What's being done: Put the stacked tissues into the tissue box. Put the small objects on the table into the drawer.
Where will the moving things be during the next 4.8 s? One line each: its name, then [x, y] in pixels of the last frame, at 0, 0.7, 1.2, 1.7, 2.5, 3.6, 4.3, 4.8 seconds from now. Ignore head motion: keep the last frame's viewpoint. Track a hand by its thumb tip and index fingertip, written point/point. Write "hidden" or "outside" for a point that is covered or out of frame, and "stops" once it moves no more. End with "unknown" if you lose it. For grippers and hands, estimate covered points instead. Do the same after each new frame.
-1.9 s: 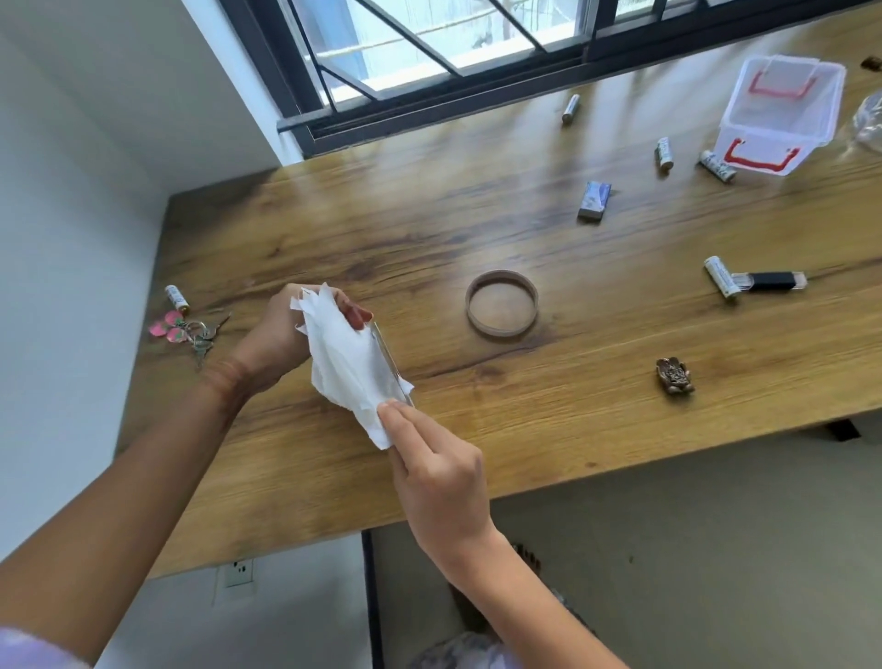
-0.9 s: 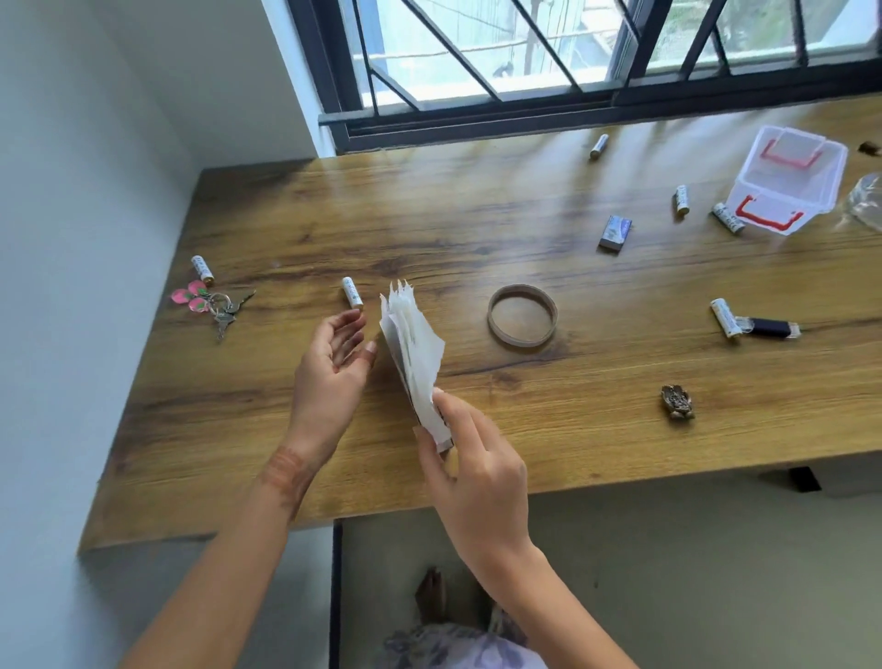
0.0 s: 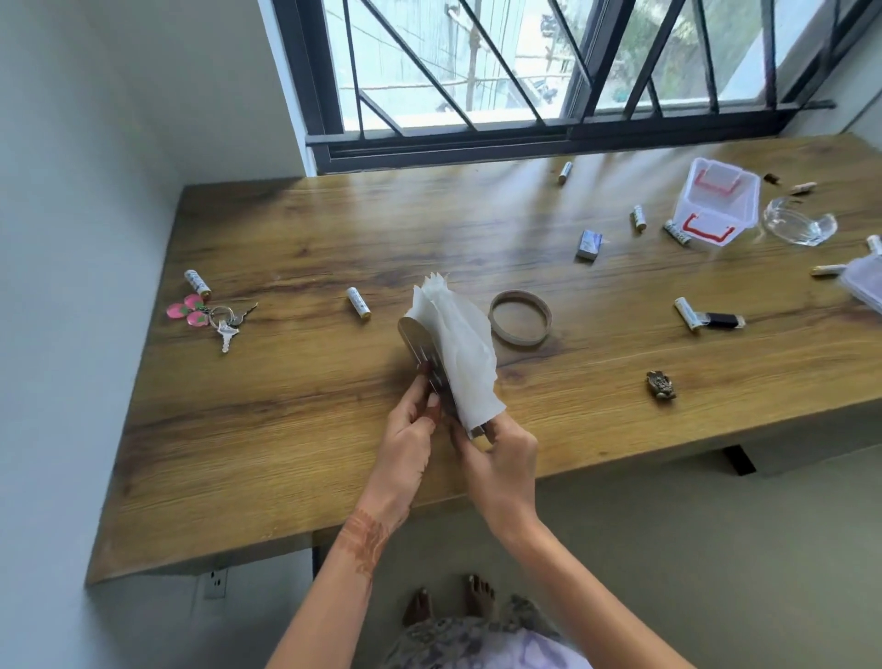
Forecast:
stack of white tissues: [462, 345] [700, 272] outside outside outside outside stops
metal tissue holder: [426, 361] [651, 281] outside outside outside outside stops
small black USB adapter: [772, 178] [772, 178] [772, 178] [772, 178] [772, 178] [772, 178] [784, 173] [793, 168]
left hand: [439, 397]/[435, 355] [656, 341]/[666, 281] outside outside outside outside [870, 184]/[881, 166] [855, 190]/[875, 177]
right hand: [454, 421]/[454, 406] [668, 336]/[679, 319] outside outside outside outside [788, 168]/[779, 166] [807, 164]/[786, 163]

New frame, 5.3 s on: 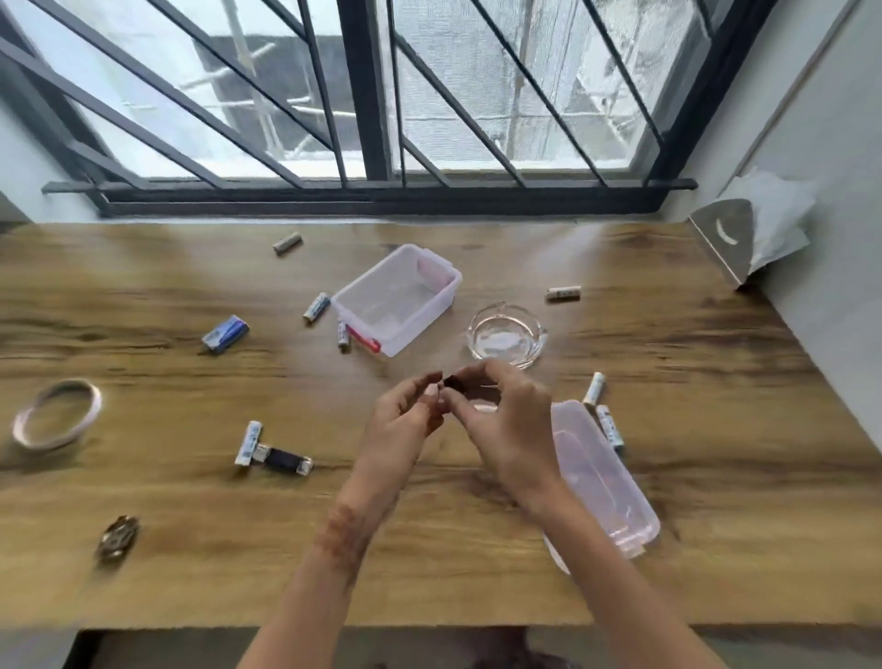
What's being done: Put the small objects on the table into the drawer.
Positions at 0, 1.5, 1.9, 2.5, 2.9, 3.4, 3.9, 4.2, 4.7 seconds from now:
small black USB adapter: [452, 383] [262, 537] [276, 591] outside outside outside outside outside outside
black USB card reader: [283, 461] [256, 535] [278, 588] outside outside outside outside outside outside
wooden drawer: hidden outside outside [540, 629] [545, 611] [549, 607] outside outside outside
left hand: [434, 387]/[451, 373] [225, 513]/[283, 512] [242, 553]/[298, 555] outside outside outside outside outside outside
right hand: [442, 392]/[449, 378] [243, 576]/[252, 546] [387, 594]/[365, 626] [550, 627]/[484, 612] [558, 635]/[492, 609] [556, 649]/[495, 616] outside outside/[470, 642] outside

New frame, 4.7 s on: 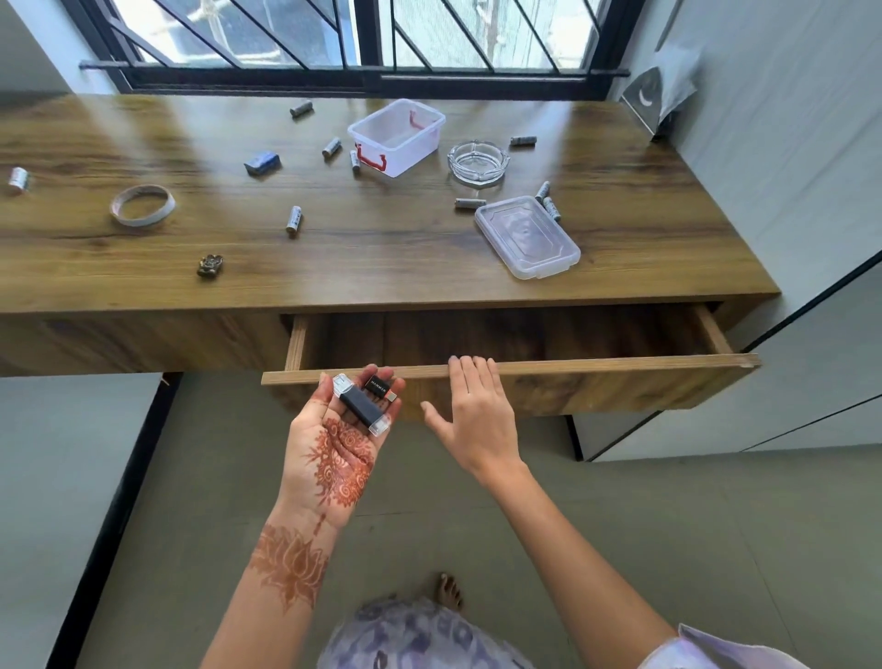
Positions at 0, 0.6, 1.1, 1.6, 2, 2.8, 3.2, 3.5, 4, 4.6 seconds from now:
small black USB adapter: [378, 388] [350, 523] [349, 571] [357, 482] [370, 469] [348, 508] [348, 508] [348, 508] [348, 508] hidden
black USB card reader: [360, 404] [330, 537] [334, 580] [348, 484] [348, 458] [333, 502] [333, 502] [333, 502] [333, 502] hidden
wooden drawer: [517, 383] [539, 519] [547, 565] [547, 565] [547, 565] [547, 565] [548, 573] [541, 540] [519, 408] [500, 316]
left hand: [334, 373]/[379, 369] [306, 483]/[363, 475] [326, 517]/[366, 518] [355, 458]/[363, 467] [357, 450]/[351, 452] [364, 541]/[363, 512] [381, 620]/[349, 543] [377, 601]/[348, 510] [382, 463]/[359, 377] [348, 336]/[355, 270]
right hand: [426, 406]/[458, 364] [433, 548]/[472, 498] [421, 560]/[441, 518] [367, 477]/[372, 468] [375, 472]/[385, 477] [400, 527]/[412, 509] [433, 627]/[486, 547] [425, 594]/[482, 513] [422, 447]/[469, 381] [461, 321]/[455, 266]

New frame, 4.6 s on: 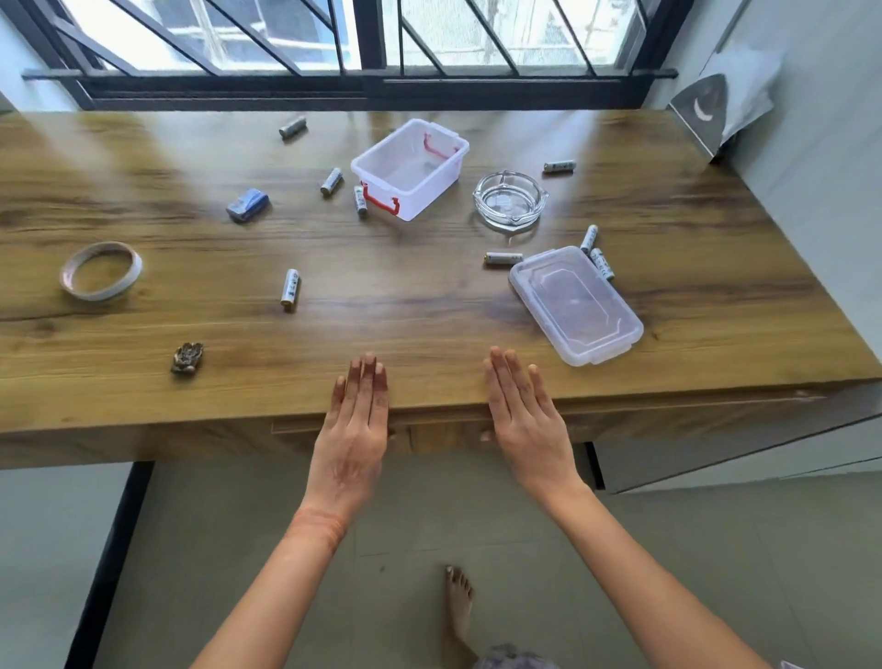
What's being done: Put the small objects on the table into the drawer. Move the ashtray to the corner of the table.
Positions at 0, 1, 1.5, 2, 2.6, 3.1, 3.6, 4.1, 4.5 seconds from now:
wooden drawer: [551, 421] [526, 419] [518, 421] hidden hidden hidden hidden hidden hidden
glass ashtray: [509, 200] [509, 200] [509, 200] [509, 200] [508, 203] [610, 116] [664, 112] [657, 129] [664, 124]
left hand: [360, 428]/[369, 363] [374, 439]/[364, 371] [408, 357]/[385, 293] [482, 213]/[455, 165] [485, 228]/[468, 184] [593, 129]/[579, 82] [639, 128]/[640, 94] [623, 138]/[630, 107] [628, 133]/[627, 100]
right hand: [499, 416]/[494, 356] [484, 429]/[497, 355] [421, 339]/[495, 266] [516, 199]/[546, 167] [537, 186]/[534, 172] [637, 106]/[646, 101] [645, 123]/[678, 94] [640, 145]/[679, 117] [640, 143]/[681, 116]

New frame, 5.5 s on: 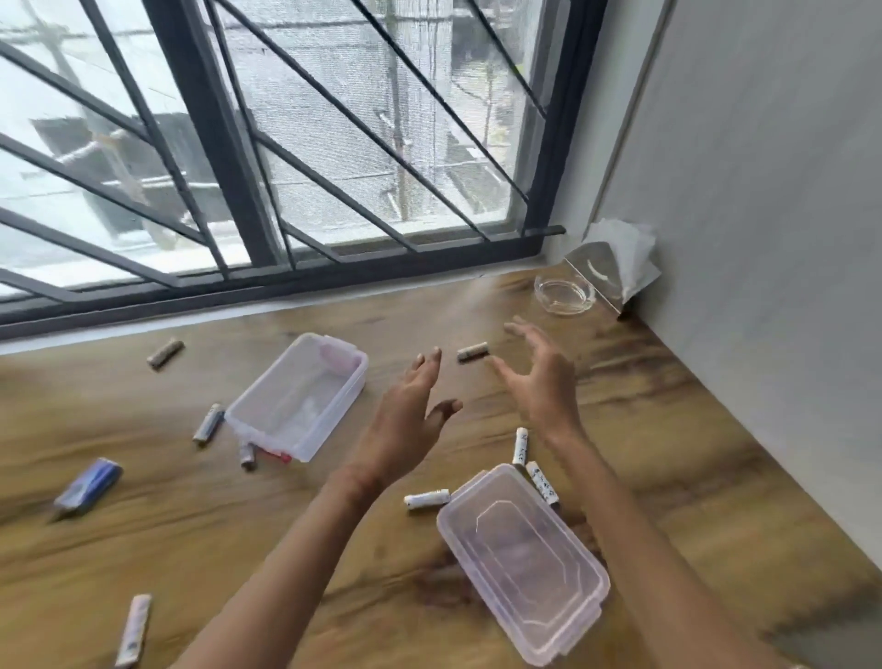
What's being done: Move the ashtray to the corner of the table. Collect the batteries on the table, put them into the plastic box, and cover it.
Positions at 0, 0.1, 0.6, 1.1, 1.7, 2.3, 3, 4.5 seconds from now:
white AA battery: [134, 630] [134, 630] [134, 630] [133, 622] [212, 440] [252, 406] [265, 425] [265, 425]
white AA battery: [427, 499] [427, 499] [403, 506] [294, 553] [309, 435] [264, 394] [271, 420] [271, 420]
white AA battery: [473, 353] [473, 353] [473, 353] [473, 353] [473, 353] [473, 353] [473, 353] [515, 462]
white AA battery: [520, 446] [520, 446] [520, 446] [520, 446] [520, 446] [520, 446] [520, 446] [525, 466]
left hand: [459, 392]/[438, 334] [431, 427]/[409, 366] [267, 586]/[261, 525] [145, 619]/[116, 623] [222, 437]/[232, 450] [252, 406]/[255, 397] [238, 421]/[216, 402] [284, 428]/[232, 397]
right hand: [486, 361]/[505, 324] [455, 399]/[469, 362] [421, 518]/[406, 512] [302, 557]/[292, 532] [309, 444]/[314, 418] [268, 405]/[266, 394] [360, 335]/[347, 327] [532, 457]/[513, 459]

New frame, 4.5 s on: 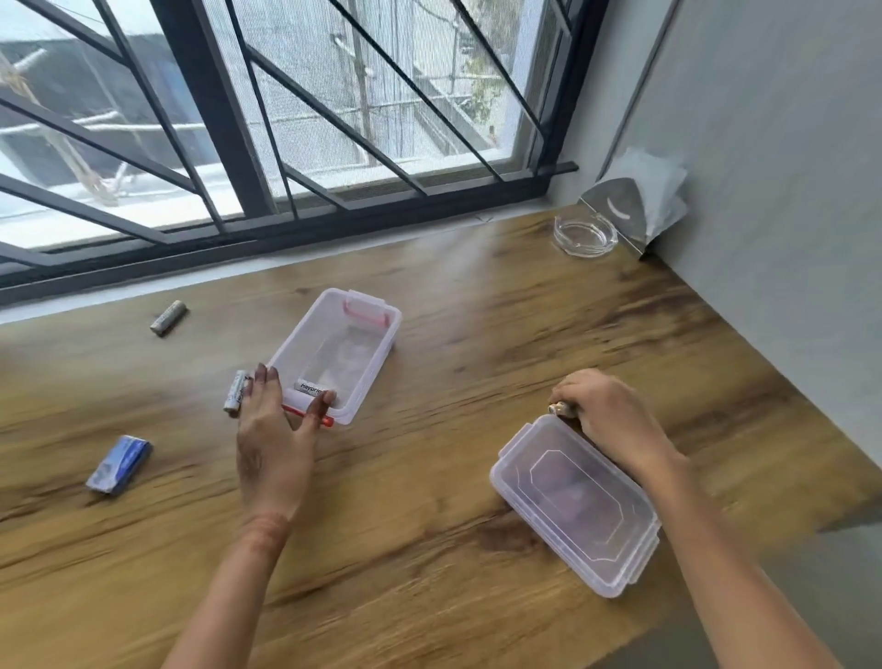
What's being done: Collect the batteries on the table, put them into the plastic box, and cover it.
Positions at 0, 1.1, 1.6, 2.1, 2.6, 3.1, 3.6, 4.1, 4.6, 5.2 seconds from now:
clear plastic box with red handles: [335, 356] [354, 355] [355, 366] [364, 366] [362, 367] [363, 366] [368, 361] stops
white AA battery: [558, 408] [328, 369] [342, 379] [342, 379] [342, 379] [342, 379] [342, 379] [342, 379] [342, 379] hidden
white AA battery: [568, 411] [331, 360] [353, 374] [353, 374] [353, 374] [353, 374] [353, 374] [353, 374] [353, 374] hidden
white AA battery: [587, 427] [587, 427] [587, 427] [587, 427] [566, 394] [366, 351] [373, 363] stops
white AA battery: [278, 415] [278, 415] [278, 415] [278, 415] [278, 415] [278, 415] [278, 415] [257, 410] [257, 396] [257, 375]
white AA battery: [236, 392] [236, 392] [236, 392] [236, 392] [236, 392] [236, 392] [236, 392] [233, 374] [181, 312] [230, 334]
white AA battery: [168, 317] [168, 317] [168, 317] [168, 317] [168, 317] [168, 317] [168, 317] [168, 317] [173, 306] [223, 334]
left hand: [329, 391]/[265, 362] [337, 399]/[281, 341] [331, 411]/[303, 341] [316, 390]/[287, 347] [314, 391]/[289, 351] [313, 389]/[288, 351] [213, 412]/[191, 396] [230, 369]/[216, 372] [174, 309]/[173, 313] [243, 336]/[239, 321]
right hand: [579, 403]/[558, 405] [336, 372]/[338, 369] [379, 337]/[365, 328] [583, 396]/[586, 387] [561, 385]/[565, 392] [365, 346]/[372, 353] [275, 405]/[270, 405] [270, 456]/[265, 457] [272, 443]/[255, 452] [246, 385]/[244, 369]

